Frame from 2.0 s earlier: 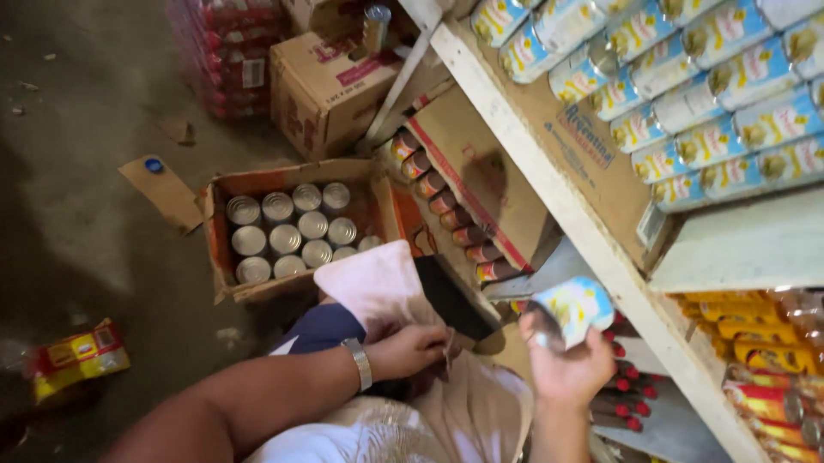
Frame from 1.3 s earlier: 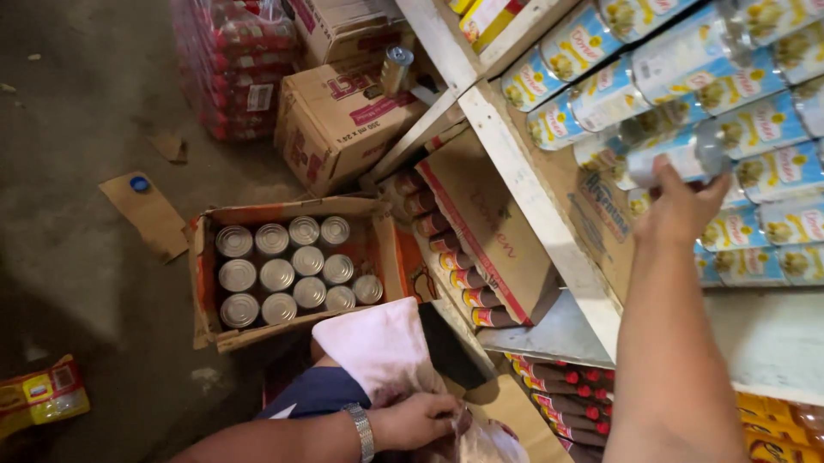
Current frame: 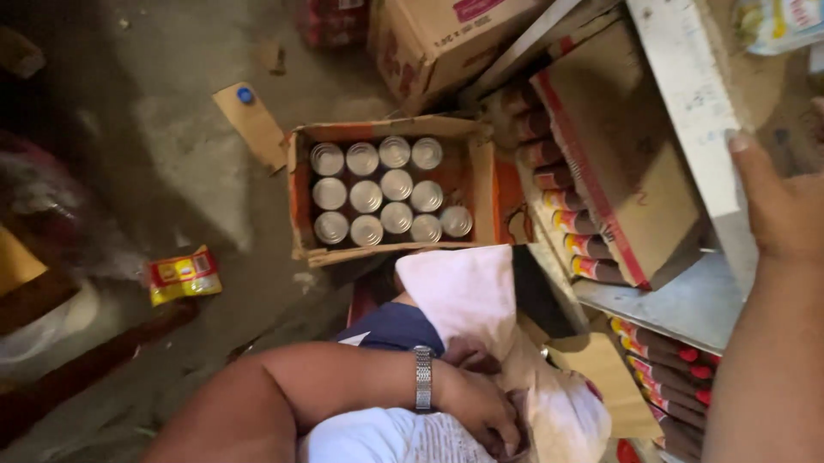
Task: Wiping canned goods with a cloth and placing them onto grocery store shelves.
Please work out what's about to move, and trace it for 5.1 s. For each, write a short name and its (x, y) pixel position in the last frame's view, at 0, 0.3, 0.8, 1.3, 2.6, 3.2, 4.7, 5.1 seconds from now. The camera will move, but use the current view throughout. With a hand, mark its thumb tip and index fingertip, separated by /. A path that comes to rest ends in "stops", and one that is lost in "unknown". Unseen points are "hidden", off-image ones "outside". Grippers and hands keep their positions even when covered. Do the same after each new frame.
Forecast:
blue-labeled Doreen can: (456, 221) (456, 221) (456, 221) (472, 219) (466, 207) (493, 342) outside outside
brown wiping cloth: (479, 373) (502, 409) (466, 365) (466, 365) (466, 365) (466, 365) (484, 333) (349, 327)
pale pink towel: (502, 341) (502, 341) (502, 341) (502, 341) (502, 341) (502, 341) (488, 378) (488, 312)
left hand: (496, 452)/(507, 453) (487, 404)/(507, 412) (454, 221)/(470, 214) (474, 221)/(476, 210) (455, 219)/(464, 190) (477, 381)/(508, 305) (439, 293)/(463, 286) (305, 316)/(315, 310)
right hand: (740, 147)/(806, 107) (754, 128)/(742, 123) (774, 153)/(745, 144) (772, 147)/(752, 144) (768, 143)/outside (453, 388)/(516, 316) outside outside

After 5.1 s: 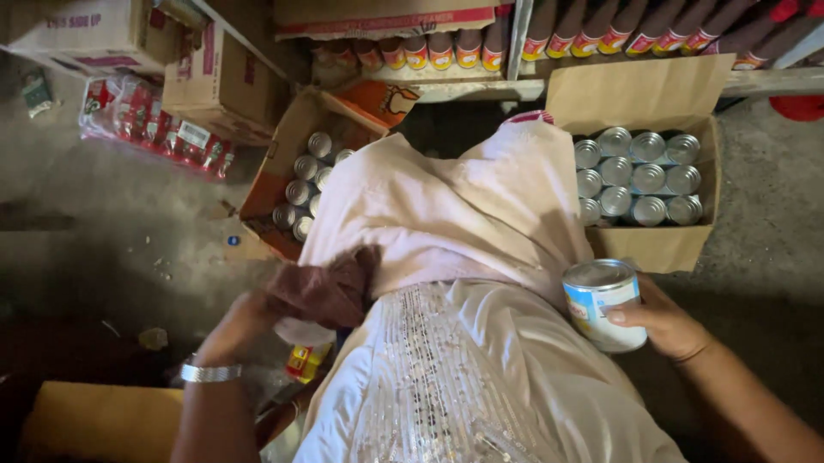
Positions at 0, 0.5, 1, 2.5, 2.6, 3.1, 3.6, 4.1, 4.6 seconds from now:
blue-labeled Doreen can: (605, 305) (585, 209) (435, 193) (451, 201) (447, 205) (447, 217) (450, 210) (461, 207) (433, 9)
brown wiping cloth: (322, 292) (342, 251) (404, 220) (422, 221) (415, 225) (429, 224) (429, 224) (436, 226) (455, 217)
left hand: (283, 315)/(291, 307) (299, 247)/(312, 220) (396, 201)/(406, 169) (392, 194)/(397, 162) (377, 190)/(380, 155) (398, 180)/(408, 172) (396, 178)/(407, 173) (397, 183)/(409, 171) (404, 194)/(414, 185)
right hand: (619, 318)/(591, 284) (583, 254)/(570, 179) (424, 230)/(422, 165) (447, 168)/(420, 171) (453, 189)/(433, 189) (449, 195)/(424, 201) (451, 187)/(426, 193) (462, 182)/(442, 189) (457, 17)/outside

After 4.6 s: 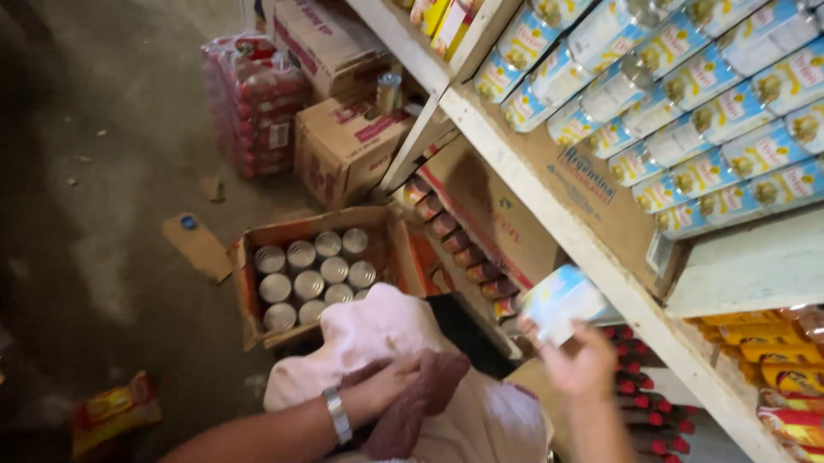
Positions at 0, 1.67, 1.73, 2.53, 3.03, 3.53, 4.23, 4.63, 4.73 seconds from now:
blue-labeled Doreen can: (561, 305) (664, 77) (655, 86) hidden hidden hidden hidden hidden hidden
blue-labeled Doreen can: (362, 274) (362, 274) (362, 274) (362, 274) (363, 257) (364, 256) (444, 336) (488, 404) (487, 417)
brown wiping cloth: (415, 401) (426, 403) (429, 408) (386, 395) (389, 380) (389, 380) (389, 380) (372, 377) (365, 365)
left hand: (430, 374)/(440, 374) (425, 358)/(441, 363) (424, 358)/(441, 359) (386, 332)/(405, 313) (368, 264)/(376, 254) (366, 265)/(370, 260) (425, 350)/(447, 288) (421, 407)/(437, 371) (403, 412)/(417, 392)
right hand: (574, 329)/(567, 296) (635, 91)/(681, 74) (634, 99)/(656, 99) unknown

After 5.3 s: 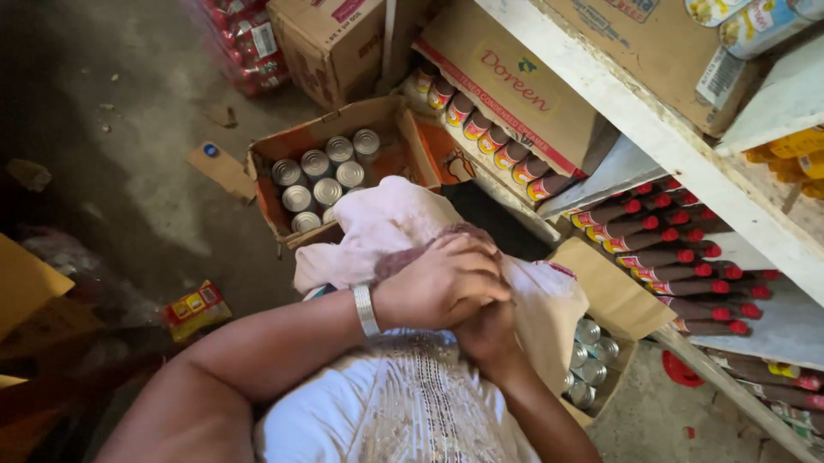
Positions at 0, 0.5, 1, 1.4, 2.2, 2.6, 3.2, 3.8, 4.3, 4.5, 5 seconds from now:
blue-labeled Doreen can: (476, 280) (455, 287) (466, 274) (462, 279) (464, 311) (466, 319) (484, 287) (474, 267) (439, 275) (437, 262) (483, 210)
brown wiping cloth: (435, 255) (431, 285) (435, 293) (439, 293) (452, 297) (437, 318) (430, 296) (428, 312) (418, 311) (420, 305) (440, 307)
left hand: (492, 296)/(506, 289) (454, 250)/(473, 233) (469, 257)/(483, 226) (472, 250)/(483, 224) (479, 295)/(506, 272) (474, 286)/(494, 267) (457, 246)/(466, 232) (447, 249)/(473, 232) (440, 246)/(460, 268) (430, 241)/(457, 261) (448, 254)/(458, 253)
right hand: (479, 287)/(463, 273) (421, 303)/(457, 265) (445, 273)/(475, 248) (444, 284)/(473, 252) (460, 298)/(462, 267) (482, 304)/(473, 278) (524, 282)/(503, 264) (453, 303)/(490, 247) (434, 308)/(458, 250) (437, 292)/(462, 242) (465, 244)/(504, 185)

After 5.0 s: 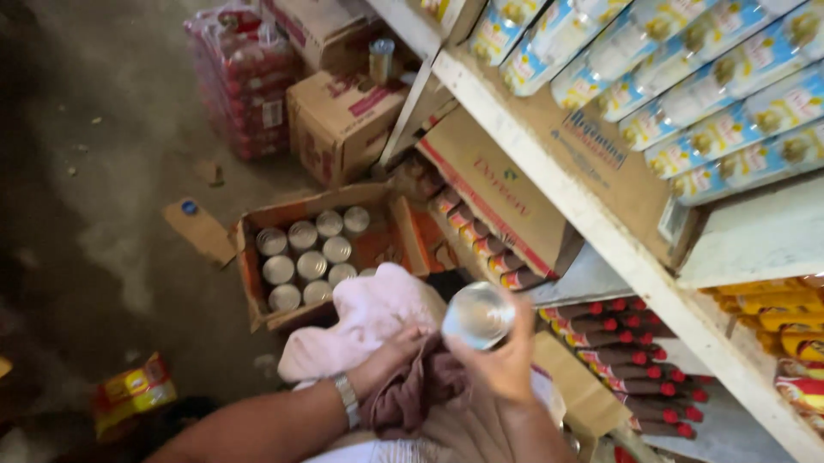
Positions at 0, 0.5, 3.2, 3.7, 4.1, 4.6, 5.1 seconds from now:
blue-labeled Doreen can: (479, 318) (688, 74) hidden hidden hidden hidden hidden
blue-labeled Doreen can: (368, 274) (368, 274) (368, 274) (357, 195) (354, 109) (422, 251) (583, 340)
brown wiping cloth: (412, 390) (435, 378) (403, 342) (403, 342) (403, 342) (403, 342) (388, 328)
left hand: (427, 338)/(437, 337) (428, 352)/(437, 347) (349, 252)/(357, 251) (365, 262)/(369, 262) (368, 237)/(355, 199) (383, 272)/(395, 225) (438, 316)/(457, 282)
right hand: (454, 341)/(493, 288) (674, 101)/(762, 49) unknown

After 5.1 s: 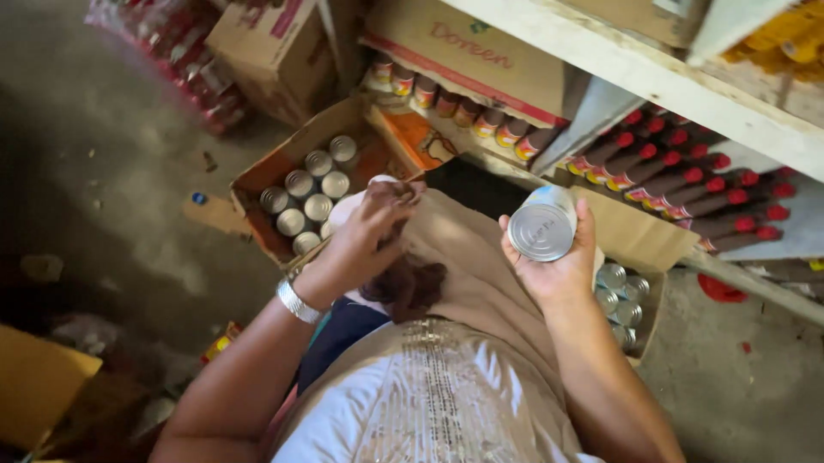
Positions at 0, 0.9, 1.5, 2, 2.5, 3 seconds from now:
blue-labeled Doreen can: (543, 224) (503, 245) (476, 249) (464, 259) (486, 273) (476, 266)
brown wiping cloth: (403, 268) (402, 267) (437, 222) (435, 225) (468, 233) (460, 226)
left hand: (412, 247)/(419, 204) (401, 238)/(406, 223) (470, 261)/(473, 249) (455, 252)/(465, 248) (466, 283)/(472, 275) (450, 268)/(456, 261)
right hand: (583, 198)/(546, 199) (541, 219)/(509, 224) (499, 215)/(465, 216) (485, 224)/(454, 222) (444, 283)/(471, 235) (448, 273)/(469, 222)

